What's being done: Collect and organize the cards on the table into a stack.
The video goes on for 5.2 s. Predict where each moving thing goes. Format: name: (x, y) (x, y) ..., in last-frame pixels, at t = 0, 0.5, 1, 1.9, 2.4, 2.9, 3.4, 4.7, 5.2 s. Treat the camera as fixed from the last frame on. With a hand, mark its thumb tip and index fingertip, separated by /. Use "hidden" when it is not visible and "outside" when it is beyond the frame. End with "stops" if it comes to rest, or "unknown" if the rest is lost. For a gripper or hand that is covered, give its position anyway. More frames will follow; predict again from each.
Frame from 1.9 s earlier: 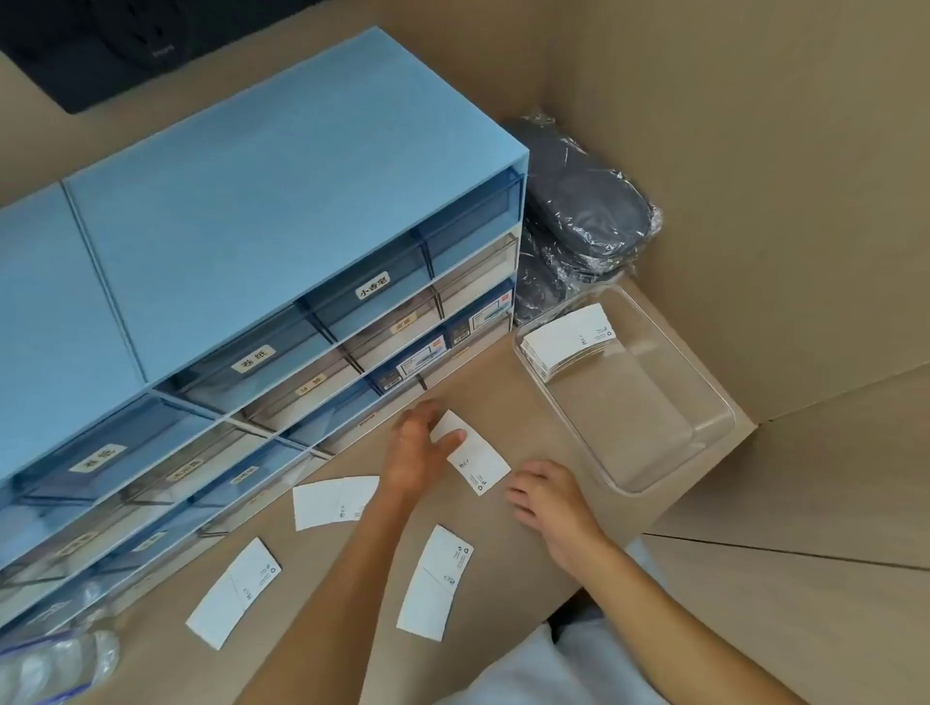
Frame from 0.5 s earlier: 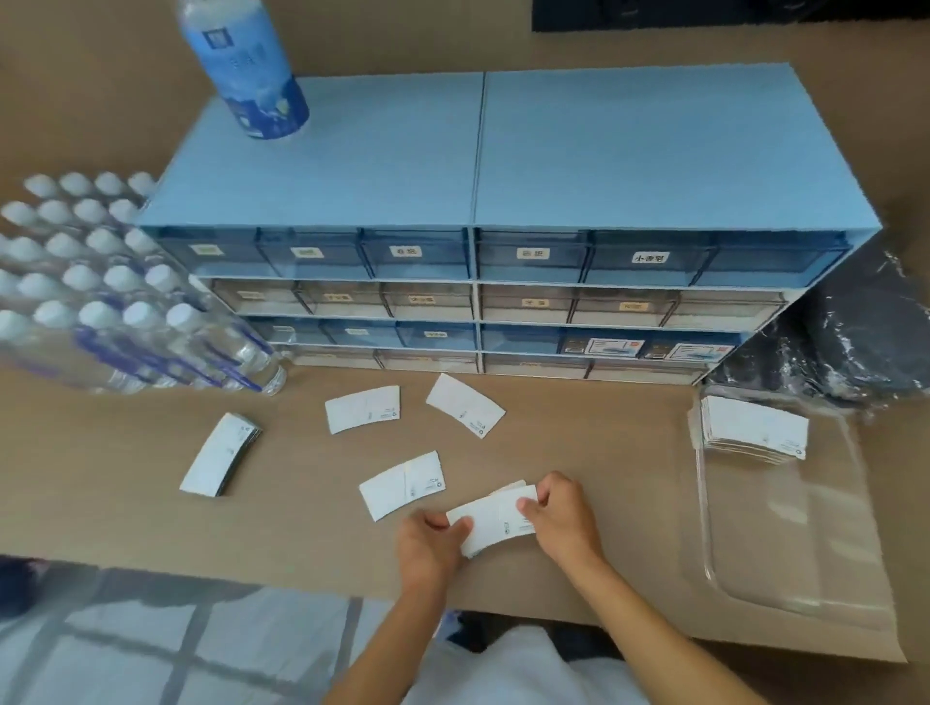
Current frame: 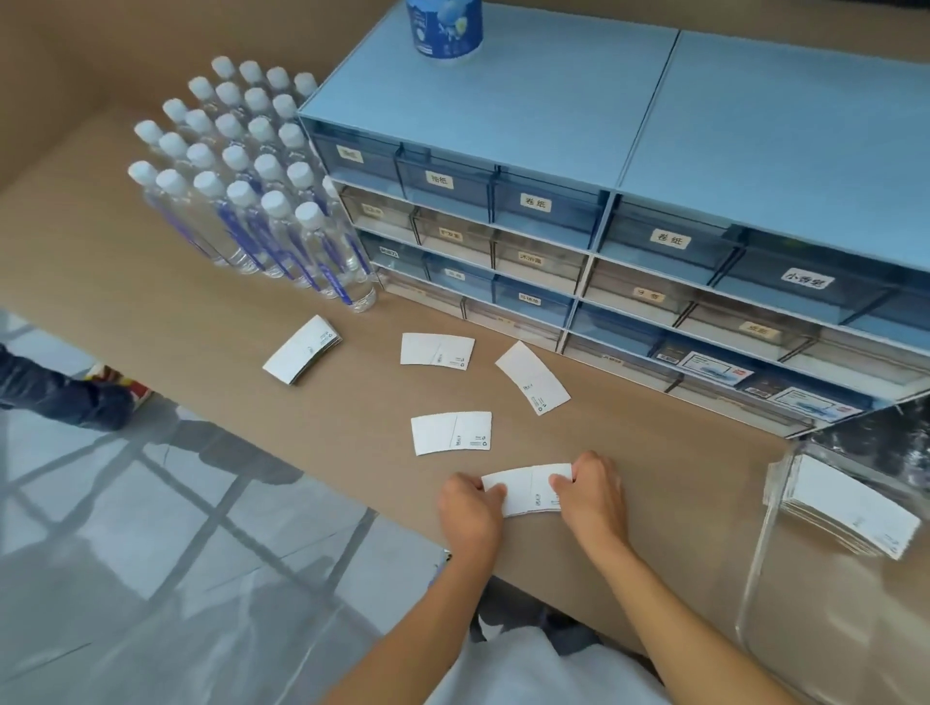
white curved card (top of stack): (527, 488) (526, 485) (455, 441) (454, 434) (528, 392) (535, 375) (526, 389) (434, 354) (491, 405)
left hand: (500, 483)/(489, 489) (501, 487)/(481, 483) (424, 433)/(414, 439) (429, 427)/(420, 427) (508, 369)/(497, 375) (520, 350)/(507, 349) (504, 377)/(499, 375) (413, 349)/(401, 347) (467, 405)/(463, 394)
right hand: (559, 474)/(574, 478) (558, 488)/(563, 483) (482, 443)/(497, 451) (483, 443)/(484, 442) (547, 407)/(544, 425) (551, 388)/(556, 398) (547, 402)/(554, 406) (456, 360)/(463, 356) (522, 416)/(527, 402)

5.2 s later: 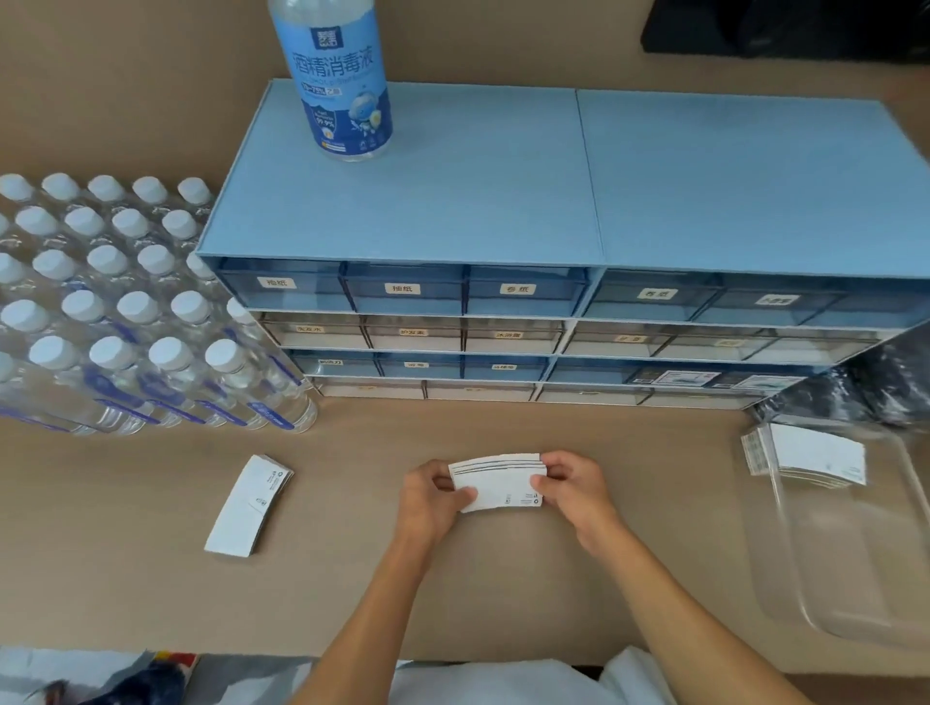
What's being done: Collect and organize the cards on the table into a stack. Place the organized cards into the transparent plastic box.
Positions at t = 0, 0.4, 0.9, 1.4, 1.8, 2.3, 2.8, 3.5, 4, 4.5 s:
white curved card (top of stack): (497, 484) (582, 489) (583, 499) (576, 496) (579, 496) (580, 497) (579, 497) (561, 501) (477, 497) (324, 510)
left hand: (472, 494)/(465, 484) (551, 506)/(547, 490) (546, 509)/(537, 487) (549, 500)/(559, 481) (537, 478)/(547, 474) (534, 479)/(558, 502) (534, 480)/(557, 507) (536, 502)/(536, 499) (451, 507)/(439, 515) (301, 530)/(293, 546)
right hand: (532, 483)/(530, 466) (626, 500)/(623, 473) (631, 514)/(620, 487) (623, 488)/(614, 488) (618, 488)/(611, 484) (621, 491)/(603, 489) (621, 491)/(608, 487) (597, 510)/(587, 488) (507, 480)/(508, 476) (344, 480)/(350, 473)

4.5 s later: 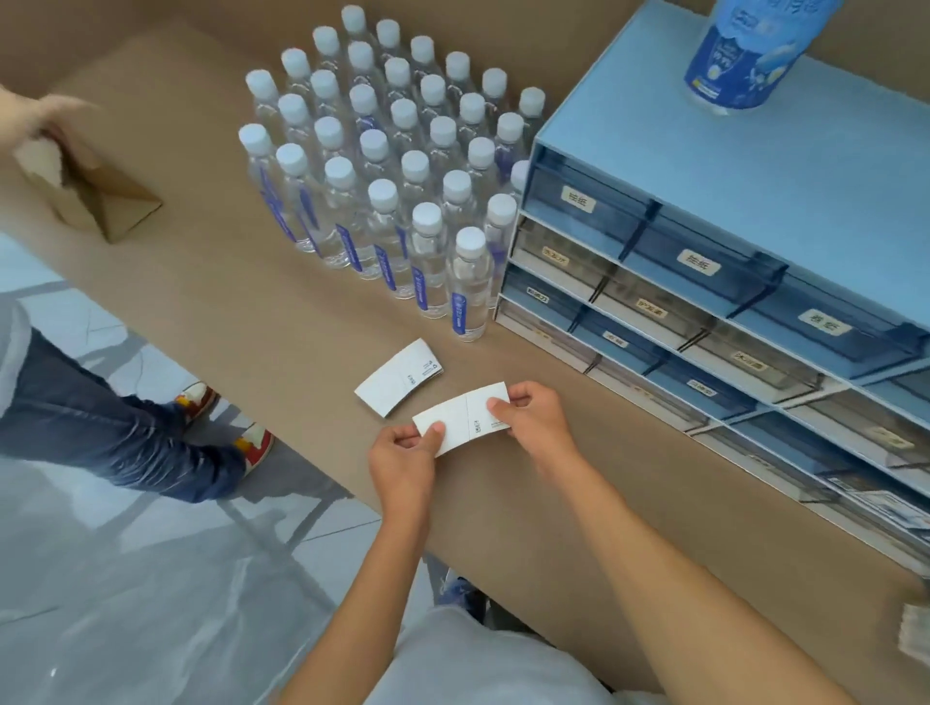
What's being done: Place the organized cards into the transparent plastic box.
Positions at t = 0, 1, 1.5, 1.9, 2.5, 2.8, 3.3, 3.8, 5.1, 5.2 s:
white curved card (top of stack): (462, 417) (394, 376) (396, 378) (434, 387) (639, 508) (699, 555) (687, 567) (692, 577) (681, 571) (680, 571)
left hand: (438, 422)/(422, 431) (374, 386)/(360, 403) (380, 387)/(363, 404) (415, 394)/(406, 407) (619, 506)/(621, 492) (664, 553)/(671, 526) (652, 571)/(664, 535) (674, 552)/(681, 547) (653, 524)/(667, 537) (654, 524)/(670, 540)
right hand: (491, 402)/(497, 399) (412, 356)/(428, 354) (412, 358)/(429, 348) (449, 373)/(457, 368) (665, 520)/(666, 509) (721, 589)/(746, 563) (709, 596)/(730, 570) (740, 588)/(732, 581) (734, 586)/(707, 578) (733, 588)/(712, 577)

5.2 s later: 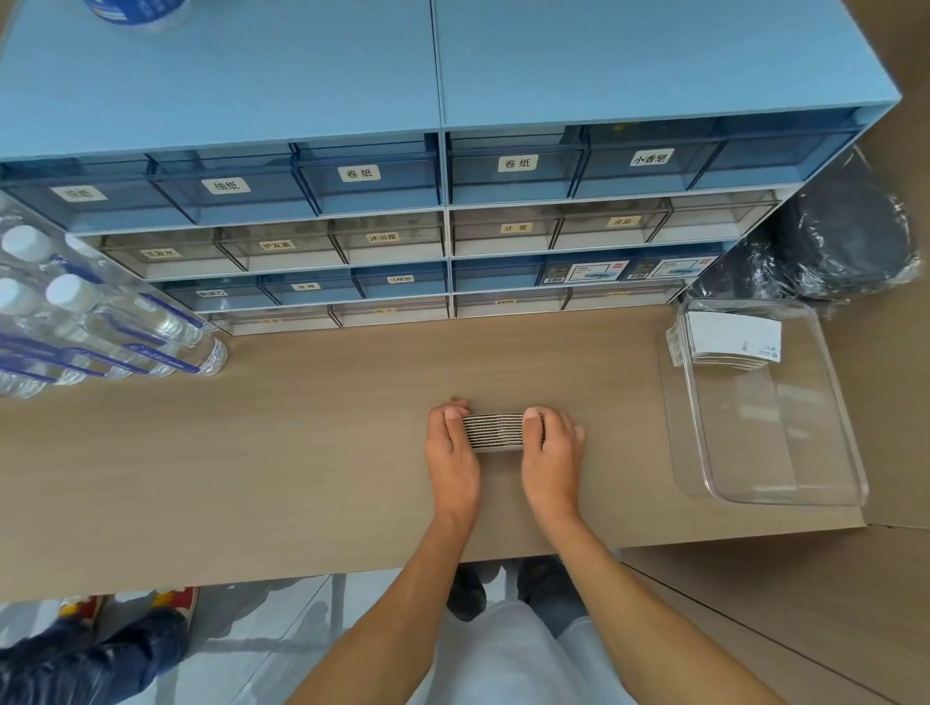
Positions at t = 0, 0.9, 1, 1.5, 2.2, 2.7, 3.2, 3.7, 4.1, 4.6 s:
white curved card (top of stack): (494, 432) (496, 434) (496, 433) (490, 436) (489, 435) (559, 398) (752, 381) (766, 387) (740, 391) (734, 380)
left hand: (451, 412)/(472, 414) (450, 412)/(473, 419) (454, 411)/(475, 419) (506, 454)/(475, 419) (498, 434)/(463, 406) (551, 407)/(523, 391) (736, 391)/(719, 386) (768, 391)/(759, 394) (747, 391)/(751, 403) (729, 378)/(740, 395)
right hand: (535, 415)/(524, 417) (539, 413)/(520, 418) (539, 413)/(520, 418) (535, 416)/(521, 417) (513, 423)/(514, 405) (570, 411)/(571, 394) (795, 388)/(771, 376) (796, 388)/(768, 393) (764, 394)/(726, 411) (752, 384)/(734, 399)

